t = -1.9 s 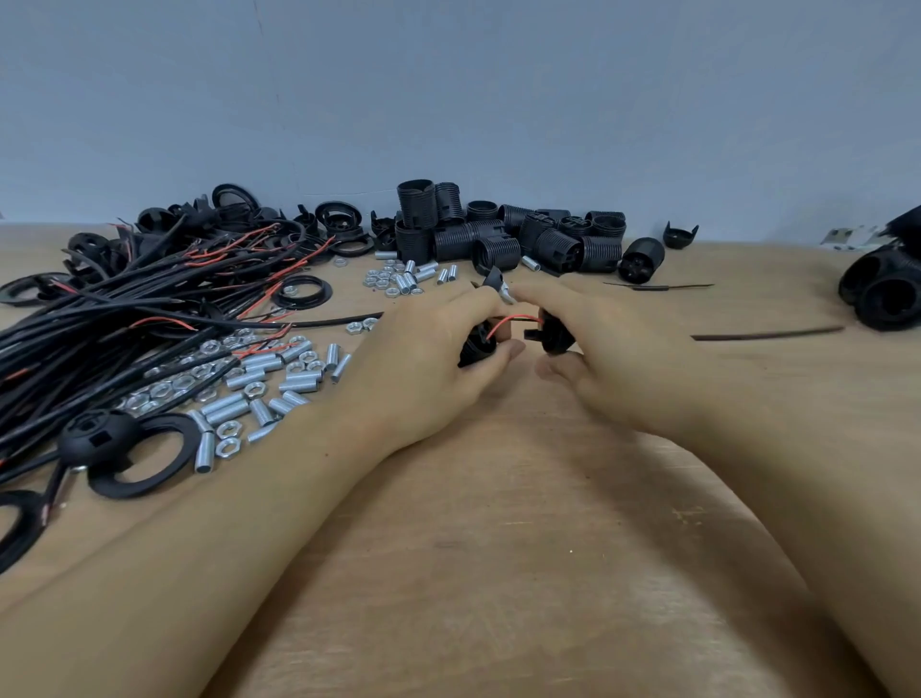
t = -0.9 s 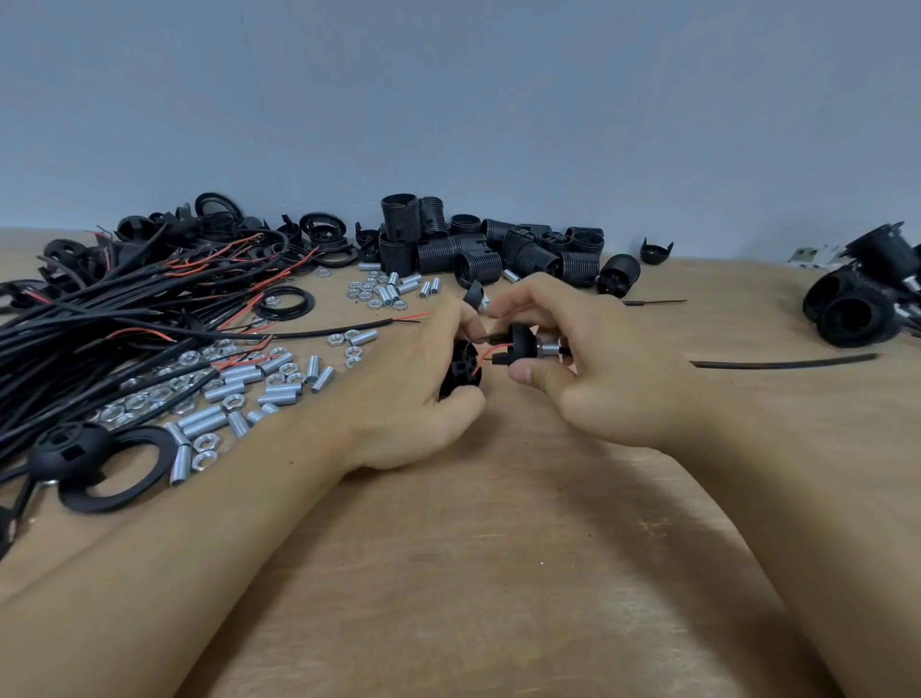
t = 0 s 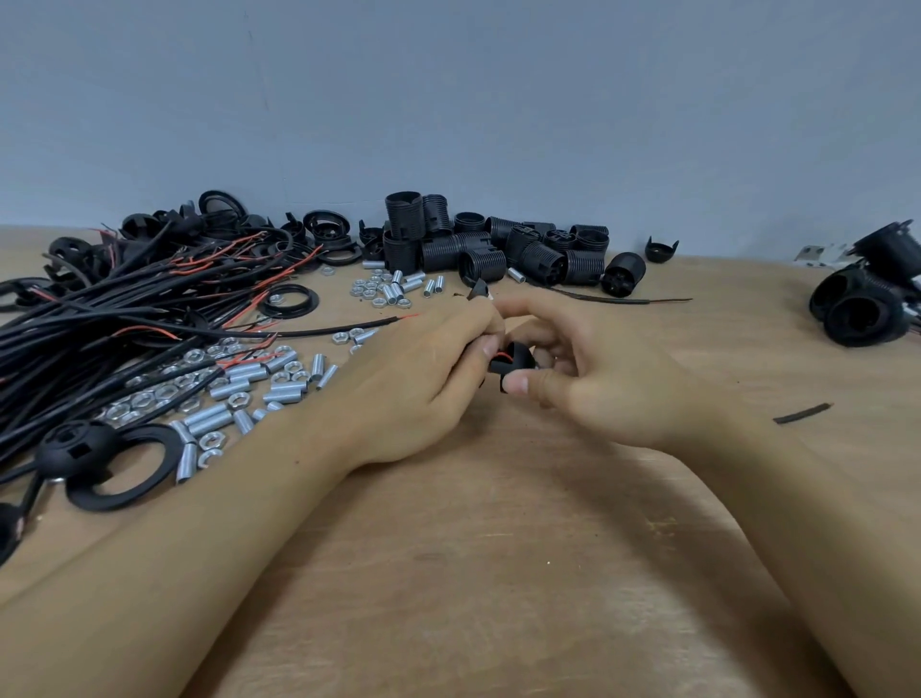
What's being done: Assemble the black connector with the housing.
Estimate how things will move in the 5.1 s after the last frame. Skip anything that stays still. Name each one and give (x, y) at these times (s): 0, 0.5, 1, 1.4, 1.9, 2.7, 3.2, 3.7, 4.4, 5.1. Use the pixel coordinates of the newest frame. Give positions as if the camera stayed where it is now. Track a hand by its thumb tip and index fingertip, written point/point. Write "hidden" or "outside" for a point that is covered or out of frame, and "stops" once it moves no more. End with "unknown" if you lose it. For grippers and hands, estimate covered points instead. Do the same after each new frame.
black threaded socket housing: (472, 367) (474, 368) (471, 366) (470, 365) (473, 370) (481, 376) (470, 374) (467, 369) (482, 391) (475, 384)
black connector cap with attached cable: (518, 360) (520, 359) (524, 361) (521, 363) (531, 368) (533, 391) (527, 393) (522, 377) (521, 384) (509, 385)
left hand: (488, 337)/(489, 353) (480, 393)/(498, 345) (485, 397)/(499, 340) (489, 401)/(502, 340) (499, 405)/(527, 333) (517, 399)/(522, 335) (510, 395)/(492, 357) (512, 396)/(487, 335) (560, 396)/(531, 308) (516, 366)/(518, 263)
right hand: (501, 379)/(472, 318) (504, 387)/(479, 315) (509, 393)/(492, 339) (501, 396)/(497, 332) (515, 403)/(530, 348) (533, 397)/(539, 360) (524, 385)/(533, 362) (518, 368)/(497, 368) (507, 402)/(555, 441) (483, 387)/(497, 426)

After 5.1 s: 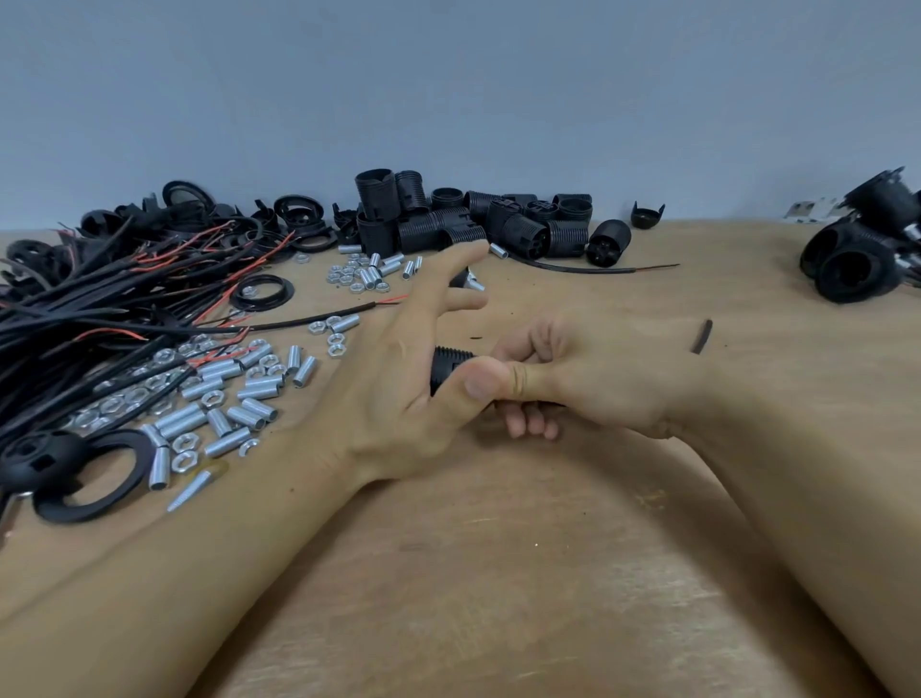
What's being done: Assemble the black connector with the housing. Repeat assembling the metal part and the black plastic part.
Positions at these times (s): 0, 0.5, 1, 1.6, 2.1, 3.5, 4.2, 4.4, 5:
black threaded socket housing: (450, 368) (424, 365) (435, 360) (487, 241) (473, 278) (481, 298) (482, 300) (481, 306) (713, 265)
black connector cap with attached cable: (480, 369) (464, 369) (476, 366) (515, 271) (516, 283) (526, 299) (524, 301) (517, 306) (648, 297)
black plastic shade ring: (262, 292) (294, 279) (326, 265) (459, 275) (433, 274) (452, 293) (455, 297) (450, 302) (706, 257)
left hand: (482, 348)/(490, 238) (338, 264)/(328, 276) (303, 262)/(320, 233) (440, 259)/(438, 244) (444, 287)/(430, 265) (390, 249)/(416, 220) (349, 192)/(403, 224) (443, 280)/(455, 249) (479, 339)/(485, 316)
right hand: (460, 371)/(479, 410) (461, 361)/(480, 390) (463, 360)/(484, 383) (509, 265)/(502, 292) (493, 311)/(502, 277) (507, 310)/(516, 298) (505, 315)/(515, 303) (497, 325)/(507, 303) (724, 287)/(775, 267)

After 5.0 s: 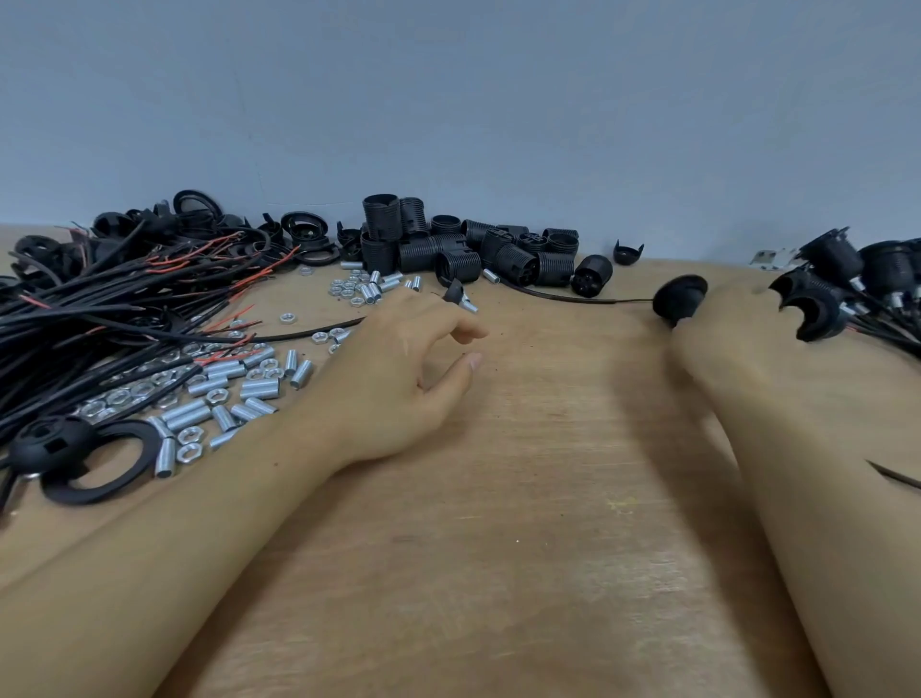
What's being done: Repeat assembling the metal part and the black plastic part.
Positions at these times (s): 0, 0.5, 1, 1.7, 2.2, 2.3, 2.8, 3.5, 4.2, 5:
black connector cap with attached cable: (627, 324) (697, 325) stops
threaded metal tube: hidden hidden hidden hidden (510, 298) (506, 308) (495, 295) (468, 310) (472, 314) (479, 307)
small metal hex nut: (401, 333) (401, 333) (401, 333) (401, 333) (451, 347) (451, 344) (452, 331) (453, 308) (460, 314) (476, 306)
left hand: (473, 354)/(480, 333) (420, 351)/(398, 317) (361, 327)/(355, 327) (372, 300)/(369, 309) (432, 364)/(460, 336) (444, 366)/(462, 354) (443, 349)/(454, 341) (447, 306)/(458, 306) (457, 336)/(461, 289) (428, 340)/(452, 260)
right hand: (693, 322)/(738, 307) (559, 301)/(561, 295) (525, 317)/(525, 310) (436, 344)/(422, 299) (507, 303)/(491, 296) (505, 312)/(489, 303) (497, 301)/(501, 297) (471, 315)/(469, 306) (483, 295)/(476, 329) (490, 283)/(483, 327)

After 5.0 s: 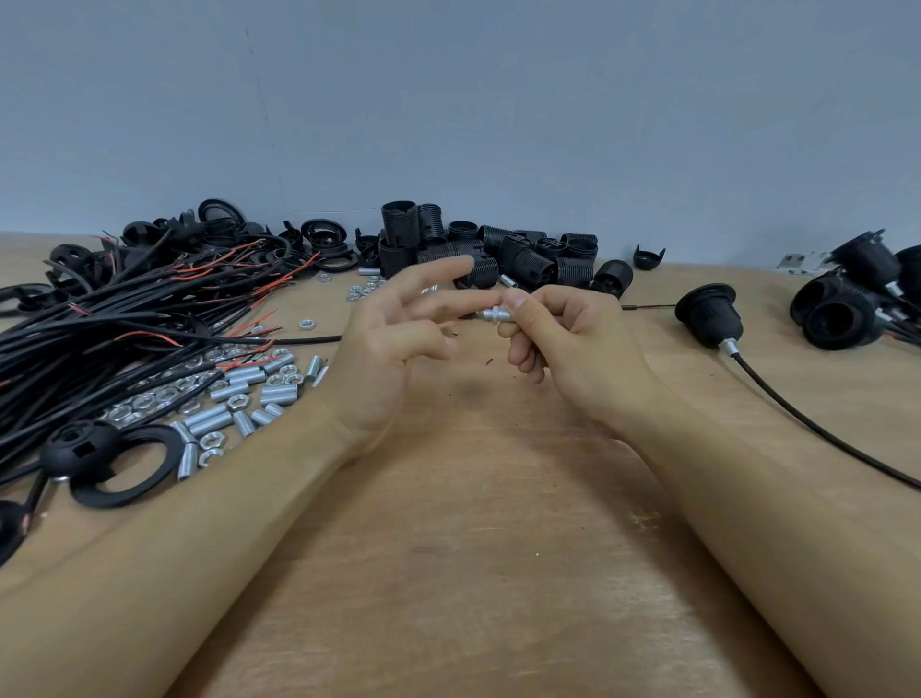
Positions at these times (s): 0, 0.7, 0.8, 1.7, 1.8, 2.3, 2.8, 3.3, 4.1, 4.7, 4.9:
threaded metal tube: (497, 314) (580, 284) (572, 288) (522, 319) (524, 319) (514, 323) (508, 325) (497, 305) (480, 320) (503, 317) (503, 317)
small metal hex nut: (495, 314) hidden hidden (510, 319) (513, 320) (504, 335) (496, 343) (488, 313) (473, 322) (496, 322) (498, 320)
black domed plastic cap: (78, 449) (78, 449) (78, 449) (78, 449) (78, 449) (222, 394) (343, 348) (448, 308) (460, 316) (475, 307) (476, 305)
left hand: (446, 347)/(469, 266) (437, 354)/(459, 334) (443, 351)/(458, 320) (408, 350)/(405, 341) (404, 337)/(407, 330) (220, 348)/(224, 341) (221, 309)/(221, 266) (450, 288)/(458, 299) (461, 286)/(470, 302) (491, 322)/(464, 333) (492, 318)/(473, 331)
right hand: (508, 290)/(501, 334) (585, 279)/(588, 284) (579, 283)/(584, 285) (525, 315)/(525, 310) (526, 316)/(525, 309) (516, 319)/(515, 314) (509, 322)/(510, 317) (503, 308)/(508, 301) (486, 327)/(484, 313) (508, 296)/(504, 347) (507, 299)/(506, 342)

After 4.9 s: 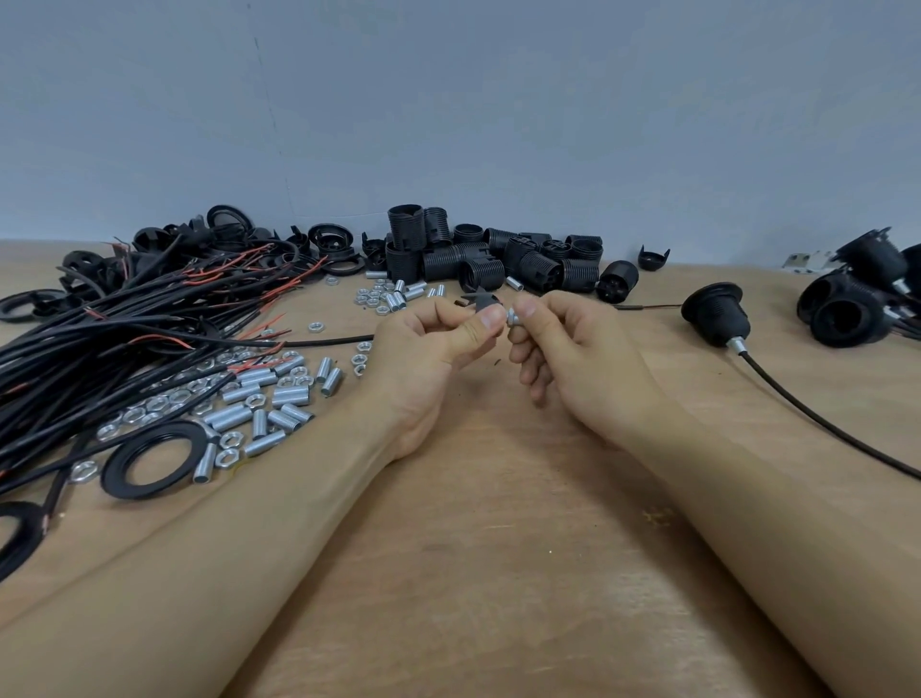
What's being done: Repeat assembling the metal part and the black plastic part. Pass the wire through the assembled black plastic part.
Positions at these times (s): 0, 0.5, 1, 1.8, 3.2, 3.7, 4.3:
threaded metal tube: (512, 317) (523, 321) (535, 325) (514, 316) hidden (529, 312) (538, 306)
small metal hex nut: (511, 317) (518, 320) (525, 324) (506, 314) hidden (526, 312) (536, 306)
black domed plastic cap: (485, 305) (489, 312) (503, 315) (486, 307) (490, 303) (506, 311) (519, 300)
left hand: (501, 318)/(483, 330) (507, 328)/(479, 334) (521, 339)/(489, 340) (502, 326)/(481, 333) (511, 311)/(482, 332) (331, 291)/(307, 247) (275, 234)/(290, 233)
right hand: (516, 299)/(515, 342) (513, 308)/(515, 325) (543, 261)/(514, 356) (528, 272)/(521, 341) (510, 301)/(516, 336) (529, 289)/(529, 347) (542, 286)/(530, 334)

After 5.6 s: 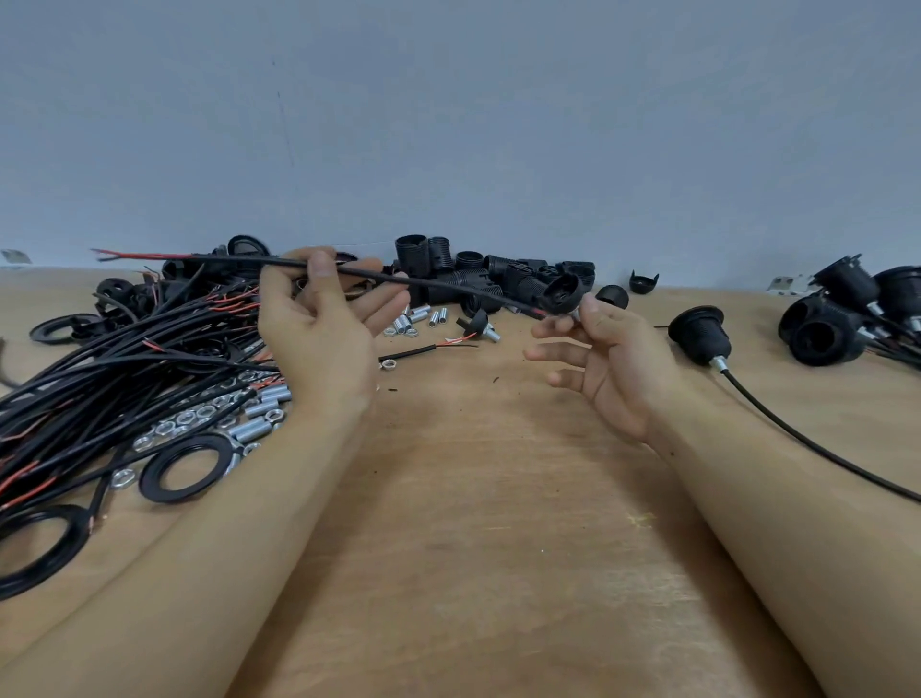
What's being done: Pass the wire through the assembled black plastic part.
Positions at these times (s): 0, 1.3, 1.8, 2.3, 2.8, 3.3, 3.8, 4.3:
black domed plastic cap: (563, 295) (532, 323) stops
black cable with red and black leads: (334, 268) (323, 249) (319, 247) (324, 247) (324, 249) (314, 243) (333, 251) (337, 253)
left hand: (312, 254)/(327, 260) (295, 237)/(312, 233) (292, 231)/(309, 230) (298, 234)/(312, 230) (299, 238)/(310, 232) (289, 234)/(304, 229) (302, 238)/(320, 232) (305, 236)/(324, 231)
right hand: (580, 294)/(563, 326) (547, 325)/(540, 354) stops

